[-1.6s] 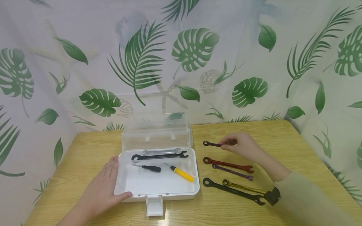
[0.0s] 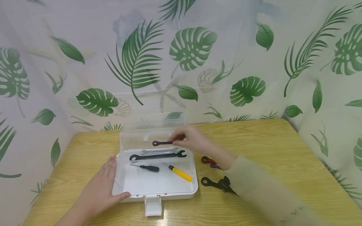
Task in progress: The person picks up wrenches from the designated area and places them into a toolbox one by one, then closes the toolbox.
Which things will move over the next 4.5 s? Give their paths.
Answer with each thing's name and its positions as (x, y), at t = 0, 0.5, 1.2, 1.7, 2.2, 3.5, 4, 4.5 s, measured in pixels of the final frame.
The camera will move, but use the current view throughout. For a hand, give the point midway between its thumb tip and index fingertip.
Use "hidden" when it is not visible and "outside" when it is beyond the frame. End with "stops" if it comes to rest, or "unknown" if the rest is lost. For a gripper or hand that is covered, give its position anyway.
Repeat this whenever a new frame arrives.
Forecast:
small purple wrench: (169, 143) (158, 145) (156, 150) (158, 148) (162, 146) stops
right hand: (177, 141) (167, 143) (164, 146) (165, 145) (170, 144) (202, 143) (213, 147) (220, 151)

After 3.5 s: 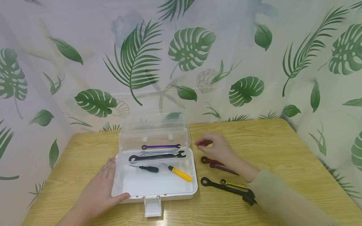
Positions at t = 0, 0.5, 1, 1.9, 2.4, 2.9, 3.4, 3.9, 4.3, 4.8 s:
red wrench: (215, 162) (215, 162) (215, 162) (215, 162) (221, 162) (221, 162) (221, 161) (222, 153) (221, 147) (216, 144)
right hand: (201, 143) (212, 147) (219, 151) (224, 158) (223, 160) (223, 160) (224, 159) (224, 152) (222, 146) (218, 143)

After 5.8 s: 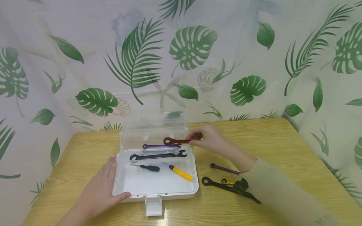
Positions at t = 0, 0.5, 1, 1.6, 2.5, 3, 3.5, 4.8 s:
red wrench: (188, 141) (171, 140) (160, 145) (156, 148) (157, 147) stops
right hand: (193, 140) (180, 139) (168, 143) (165, 145) (166, 143) (178, 142) (191, 140) (223, 148)

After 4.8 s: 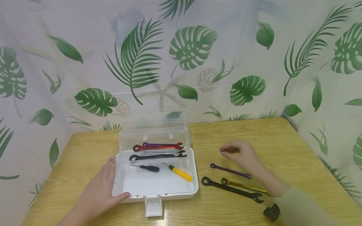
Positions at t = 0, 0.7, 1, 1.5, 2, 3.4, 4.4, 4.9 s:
purple wrench: (230, 171) (230, 171) (230, 171) (229, 170) (229, 170) (225, 160) (207, 142) (192, 141)
right hand: (223, 148) (232, 158) (231, 161) (230, 166) (230, 167) (227, 157) (212, 141) (199, 141)

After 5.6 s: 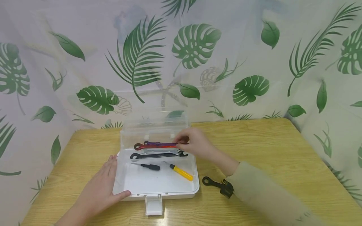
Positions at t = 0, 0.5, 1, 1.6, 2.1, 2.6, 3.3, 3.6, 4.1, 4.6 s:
purple wrench: (173, 144) (163, 147) (159, 149) (159, 150) (160, 149) stops
right hand: (182, 143) (172, 145) (168, 146) (167, 144) (171, 143) (179, 143) (193, 147) (200, 148) (212, 151) (223, 156)

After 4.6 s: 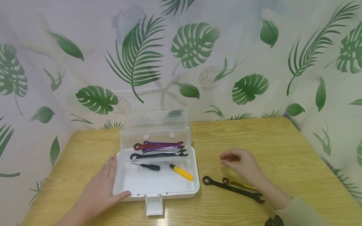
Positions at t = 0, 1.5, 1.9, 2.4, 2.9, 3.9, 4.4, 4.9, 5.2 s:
gold wrench: (244, 186) (238, 183) (237, 183) (239, 184) (241, 184) (238, 180) (230, 172) (220, 163) (213, 160)
right hand: (223, 155) (239, 175) (239, 178) (238, 179) (239, 180) (235, 175) (229, 168) (220, 159) (214, 155)

